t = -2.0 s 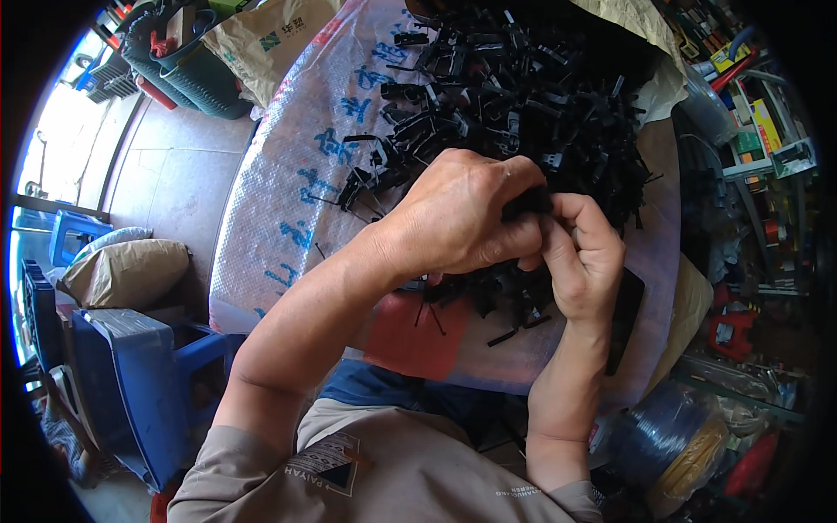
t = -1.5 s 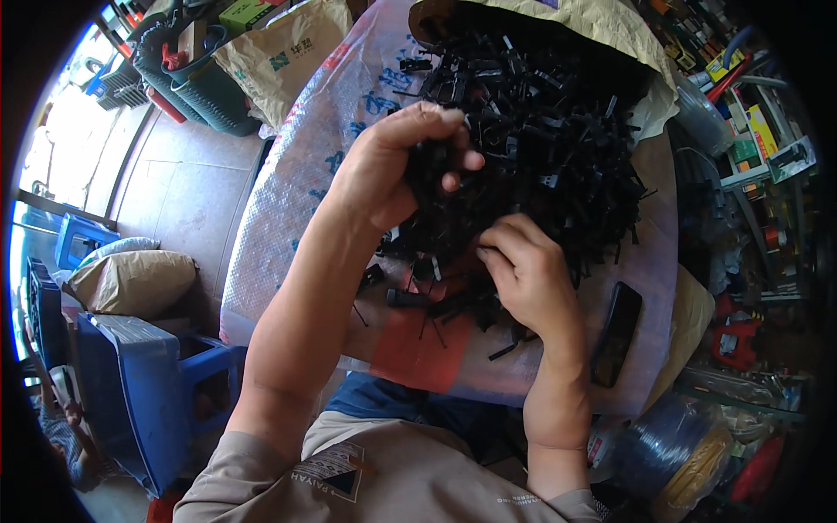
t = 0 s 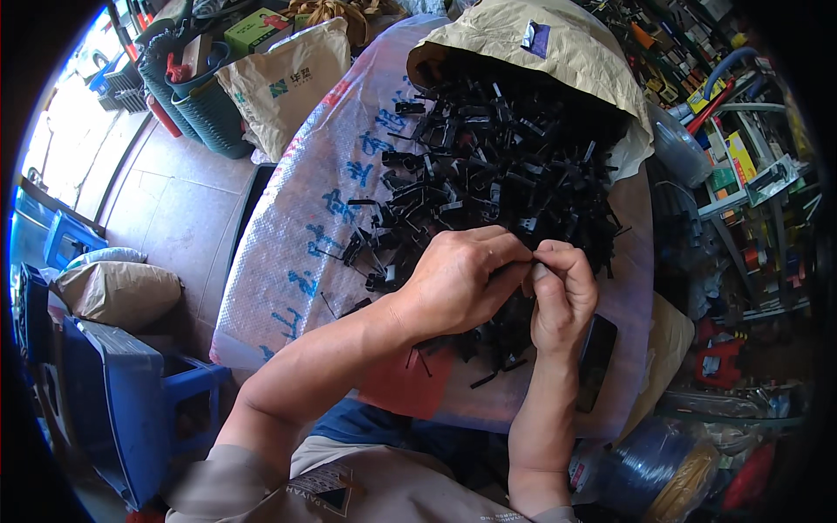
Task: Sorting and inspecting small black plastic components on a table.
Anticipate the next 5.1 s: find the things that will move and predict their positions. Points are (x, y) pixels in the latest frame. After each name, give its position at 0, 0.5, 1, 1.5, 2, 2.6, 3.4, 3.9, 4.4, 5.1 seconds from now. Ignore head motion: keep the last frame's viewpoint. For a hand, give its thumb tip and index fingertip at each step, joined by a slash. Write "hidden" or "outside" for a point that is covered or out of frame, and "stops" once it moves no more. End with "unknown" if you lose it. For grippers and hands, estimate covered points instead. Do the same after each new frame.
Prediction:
small black plastic component: (521, 264) (521, 234) (509, 270) (444, 209) hidden hidden hidden hidden hidden hidden
small black plastic component: hidden hidden hidden hidden (528, 257) (518, 256) (521, 262) (515, 267) (529, 285) (510, 272)
left hand: (518, 271)/(524, 256) (507, 240)/(519, 231) (507, 288)/(507, 258) (448, 169)/(469, 171) (515, 265)/(506, 240) (516, 267)/(510, 258) (517, 271)/(509, 262) (513, 274)/(514, 257) (518, 285)/(507, 293) (512, 289)/(504, 267)
right hand: (535, 269)/(539, 258) (534, 273)/(537, 267) (520, 279)/(521, 280) (497, 311)/(499, 296) (557, 255)/(551, 245) (539, 264)/(536, 250) (541, 276)/(537, 259) (537, 268)/(543, 245) (547, 277)/(539, 274) (524, 283)/(520, 281)

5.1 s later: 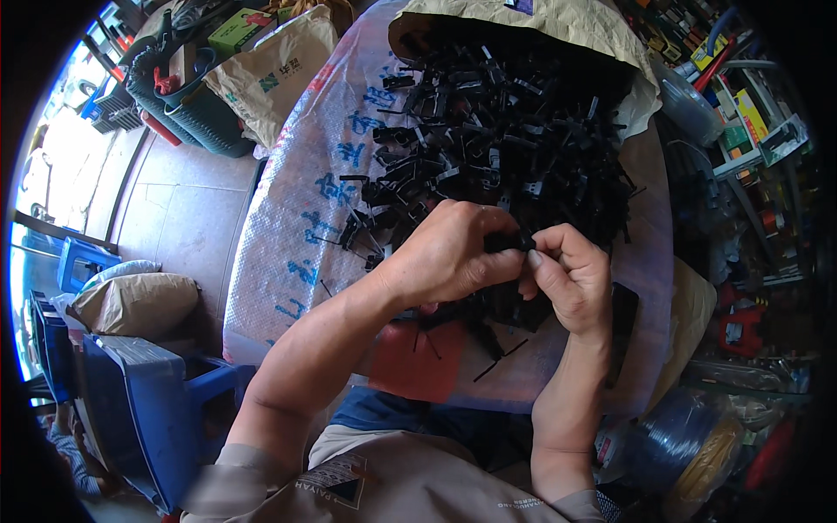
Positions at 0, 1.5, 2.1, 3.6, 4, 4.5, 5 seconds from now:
small black plastic component: hidden (525, 205) (506, 211) (524, 223) (525, 226) stops
left hand: (519, 260)/(509, 238) (514, 217)/(528, 170) (478, 200)/(488, 182) (516, 239)/(518, 223) (520, 244)/(513, 234) (526, 246)/(523, 236) (512, 227)/(530, 212)
right hand: (532, 253)/(527, 251) (512, 240)/(531, 197) (516, 240)/(519, 217) (538, 229)/(531, 214) (538, 237)/(532, 231) (544, 240)/(540, 232) (548, 241)/(541, 227)

